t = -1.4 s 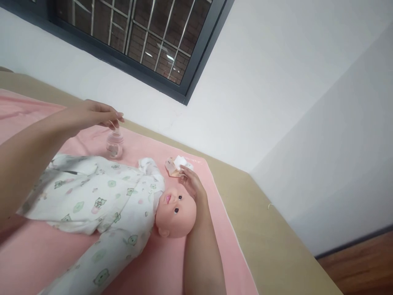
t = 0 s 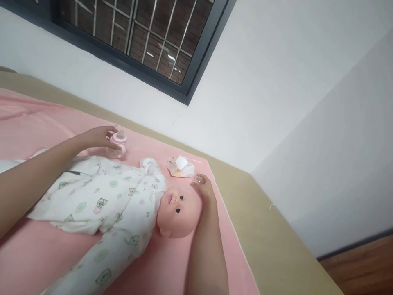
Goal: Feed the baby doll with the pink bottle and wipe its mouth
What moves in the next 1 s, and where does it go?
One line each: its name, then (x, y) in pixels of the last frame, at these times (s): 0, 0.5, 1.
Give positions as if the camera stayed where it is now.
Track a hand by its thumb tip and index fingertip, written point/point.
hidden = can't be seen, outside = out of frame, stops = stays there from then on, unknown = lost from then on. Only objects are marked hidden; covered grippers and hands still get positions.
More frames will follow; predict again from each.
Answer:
pink baby bottle: hidden (133, 141) (152, 149)
clear bottle cap: (198, 179) (209, 162) (189, 140)
right hand: (192, 184)/(197, 176) (204, 162)/(207, 155) (180, 144)/(193, 126)

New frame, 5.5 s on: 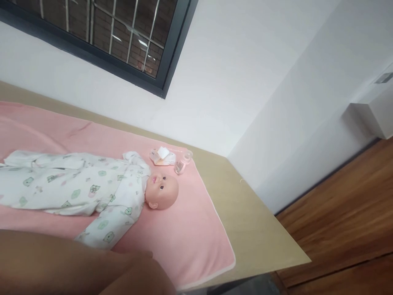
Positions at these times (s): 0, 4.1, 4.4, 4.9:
pink baby bottle: (182, 165) (182, 165) (184, 158) (148, 142)
clear bottle cap: (188, 156) (188, 156) (194, 148) (165, 133)

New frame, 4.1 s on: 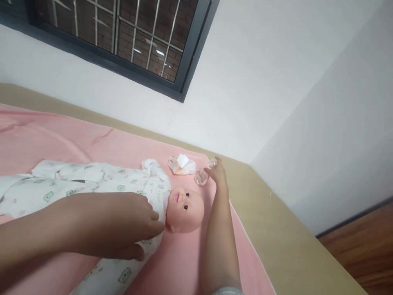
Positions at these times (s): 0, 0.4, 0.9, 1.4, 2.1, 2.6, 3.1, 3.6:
pink baby bottle: (204, 175) (207, 168) (172, 155) (158, 149) (121, 148) (111, 148) (108, 145) (113, 149)
clear bottle cap: (212, 164) (218, 158) (192, 144) (204, 140) (200, 176) (202, 176) (204, 174) hidden
right hand: (206, 170)/(215, 157) (211, 162)/(222, 151) (177, 154)/(188, 129) (190, 145)/(205, 123) (198, 180)/(202, 171) (194, 177)/(205, 170) (202, 171)/(206, 170) (210, 170)/(206, 169)

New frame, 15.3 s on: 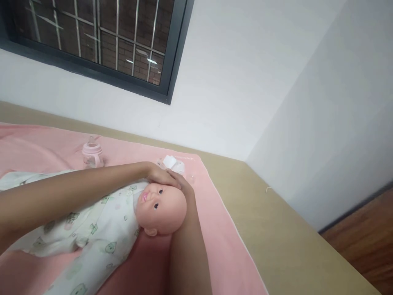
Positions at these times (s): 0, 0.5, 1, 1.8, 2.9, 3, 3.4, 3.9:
white folded tissue: (170, 161) (170, 161) (172, 163) (168, 161) (154, 164) (149, 170) (137, 193) (139, 198)
left hand: (181, 192)/(183, 199) (184, 195)/(178, 205) (174, 167)/(171, 170) (161, 163)/(162, 165) (160, 174)/(159, 169) (154, 179)/(152, 177) (137, 198)/(142, 199) (131, 202)/(147, 204)

